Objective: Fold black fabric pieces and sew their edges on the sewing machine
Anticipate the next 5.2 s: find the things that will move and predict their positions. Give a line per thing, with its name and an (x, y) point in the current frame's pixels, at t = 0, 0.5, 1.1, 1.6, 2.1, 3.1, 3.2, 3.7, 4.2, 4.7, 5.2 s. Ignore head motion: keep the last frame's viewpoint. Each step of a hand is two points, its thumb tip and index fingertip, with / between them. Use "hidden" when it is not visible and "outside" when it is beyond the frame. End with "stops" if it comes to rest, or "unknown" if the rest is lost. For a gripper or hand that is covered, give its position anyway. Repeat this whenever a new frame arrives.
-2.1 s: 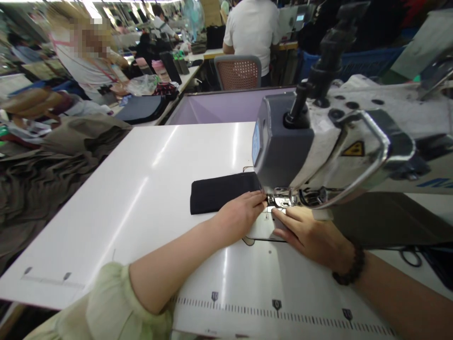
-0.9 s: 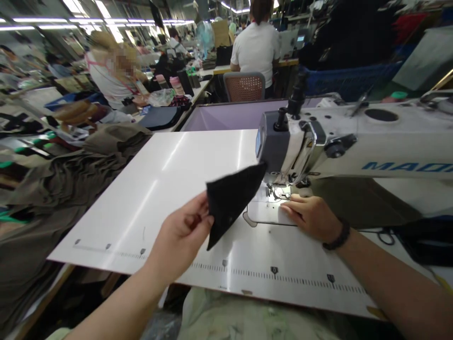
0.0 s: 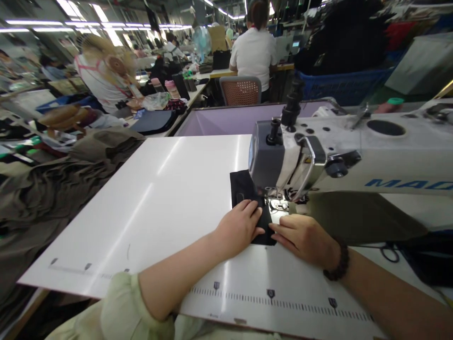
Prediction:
black fabric piece: (251, 208) (251, 196) (250, 199) (250, 198) (246, 188) (247, 185) (247, 186) (246, 184) (228, 212) (229, 222) (229, 206)
left hand: (265, 231)/(261, 210) (264, 219)/(263, 203) (263, 218)/(263, 201) (262, 218)/(262, 203) (260, 220)/(264, 215) (261, 216)/(265, 209) (261, 216)/(265, 208) (261, 214)/(265, 206) (271, 239)/(260, 234) (262, 250)/(262, 250) (260, 232)/(263, 226)
right hand: (274, 234)/(271, 231) (273, 228)/(268, 221) (272, 227)/(267, 219) (271, 226)/(268, 218) (271, 232)/(270, 232) (273, 226)/(269, 219) (274, 226)/(270, 219) (274, 226)/(270, 220) (275, 224)/(269, 218) (273, 243)/(278, 246) (271, 232)/(269, 225)

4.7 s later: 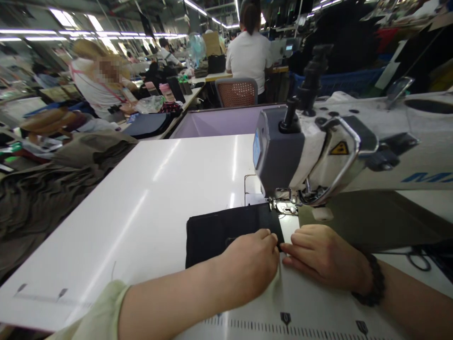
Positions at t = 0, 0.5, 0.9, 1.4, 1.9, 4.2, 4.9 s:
black fabric piece: (234, 234) (233, 215) (231, 202) (231, 201) (221, 222) (208, 165) (208, 165)
black fabric piece with olive side: hidden hidden hidden (369, 220) (353, 223) outside outside
left hand: (272, 262)/(271, 263) (267, 242)/(270, 234) (264, 230)/(272, 217) (265, 220)/(270, 209) (248, 248)/(248, 248) (245, 319)/(273, 295) (215, 318)/(244, 314)
right hand: (285, 256)/(290, 257) (281, 241)/(277, 232) (281, 233)/(275, 219) (281, 235)/(275, 220) (323, 206)/(333, 212) outside (326, 262)/(320, 228)

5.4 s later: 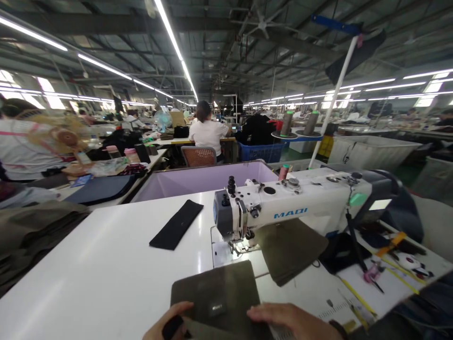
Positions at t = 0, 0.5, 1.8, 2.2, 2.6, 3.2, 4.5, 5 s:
black fabric piece with olive side: (216, 307) (219, 293) (218, 293) (218, 294) (219, 292) (221, 293) (218, 287) (219, 287)
right hand: outside/(250, 315) (255, 292)/(248, 285) (250, 281)/(248, 279) stops

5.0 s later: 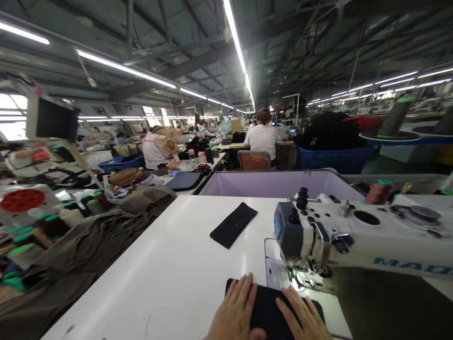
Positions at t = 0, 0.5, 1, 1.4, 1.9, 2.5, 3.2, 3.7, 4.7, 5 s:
black fabric piece with olive side: (273, 311) (264, 294) (283, 281) (280, 272) (279, 266) (278, 263) (273, 247) (268, 244) (257, 277) (255, 261)
left hand: (262, 333)/(256, 285) (265, 317)/(260, 285) (289, 301)/(288, 288) (295, 298)/(287, 276) (293, 292)/(286, 272) (295, 307)/(293, 308) (291, 287)/(292, 283) (294, 293)/(289, 283) (289, 313)/(293, 312) (289, 296)/(294, 288)
right hand: (281, 334)/(278, 301) (285, 315)/(284, 298) (305, 317)/(296, 305) (307, 307)/(298, 297) (306, 304)/(297, 290) (306, 312)/(304, 317) (304, 302)/(295, 287) (305, 303)/(296, 287) (305, 311)/(302, 306) (304, 303)/(298, 288)

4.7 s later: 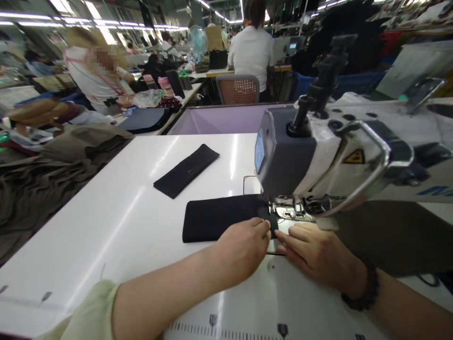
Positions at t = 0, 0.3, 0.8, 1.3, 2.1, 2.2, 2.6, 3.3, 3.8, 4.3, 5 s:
black fabric piece with olive side: (229, 217) (228, 202) (228, 199) (234, 186) (263, 225) (262, 218) (257, 207) (262, 205) (253, 186) (252, 185) (221, 221)
left hand: (262, 246)/(266, 243) (264, 231)/(270, 223) (261, 223)/(269, 214) (212, 198)/(227, 173) (271, 239)/(265, 232) (270, 234)/(265, 224) (269, 232)/(268, 218) (267, 238)/(266, 234) (267, 222)/(269, 218) (268, 222)/(268, 215) (272, 239)/(260, 232)
right hand: (281, 246)/(277, 238) (280, 236)/(274, 223) (279, 237)/(274, 223) (281, 238)/(275, 223) (281, 246)/(277, 241) (280, 244)/(275, 236) (281, 239)/(274, 229) (281, 243)/(275, 239) (279, 236)/(273, 222) stops

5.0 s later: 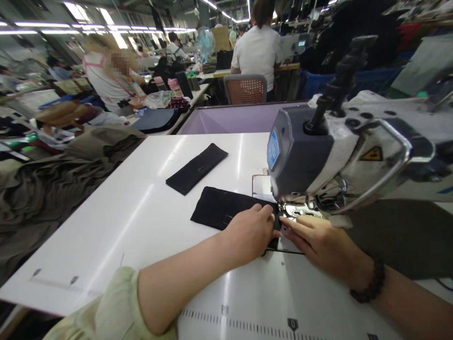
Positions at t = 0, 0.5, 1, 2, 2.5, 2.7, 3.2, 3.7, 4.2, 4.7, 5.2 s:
black fabric piece with olive side: (236, 214) (243, 223) (248, 225) (243, 194) (229, 143) stops
black fabric piece with olive side: (400, 238) (400, 238) (400, 238) (400, 238) (400, 238) (426, 241) (419, 244) (410, 225) outside outside (253, 302)
left hand: (281, 236)/(269, 229) (285, 243)/(272, 236) (281, 256)/(279, 255) (272, 223)/(282, 215) (255, 206)/(256, 190) (255, 203)/(258, 184) (264, 246)/(276, 227) (259, 268)/(273, 248) (271, 289)/(297, 265) outside (211, 291)/(224, 293)
right hand: (289, 232)/(281, 221) (291, 235)/(283, 230) (292, 252)/(299, 256) (290, 234)/(284, 223) (302, 228)/(295, 217) (342, 230)/(346, 234) (388, 248)/(381, 256) (416, 249)/(409, 258) outside outside/(361, 301) outside/(307, 321)

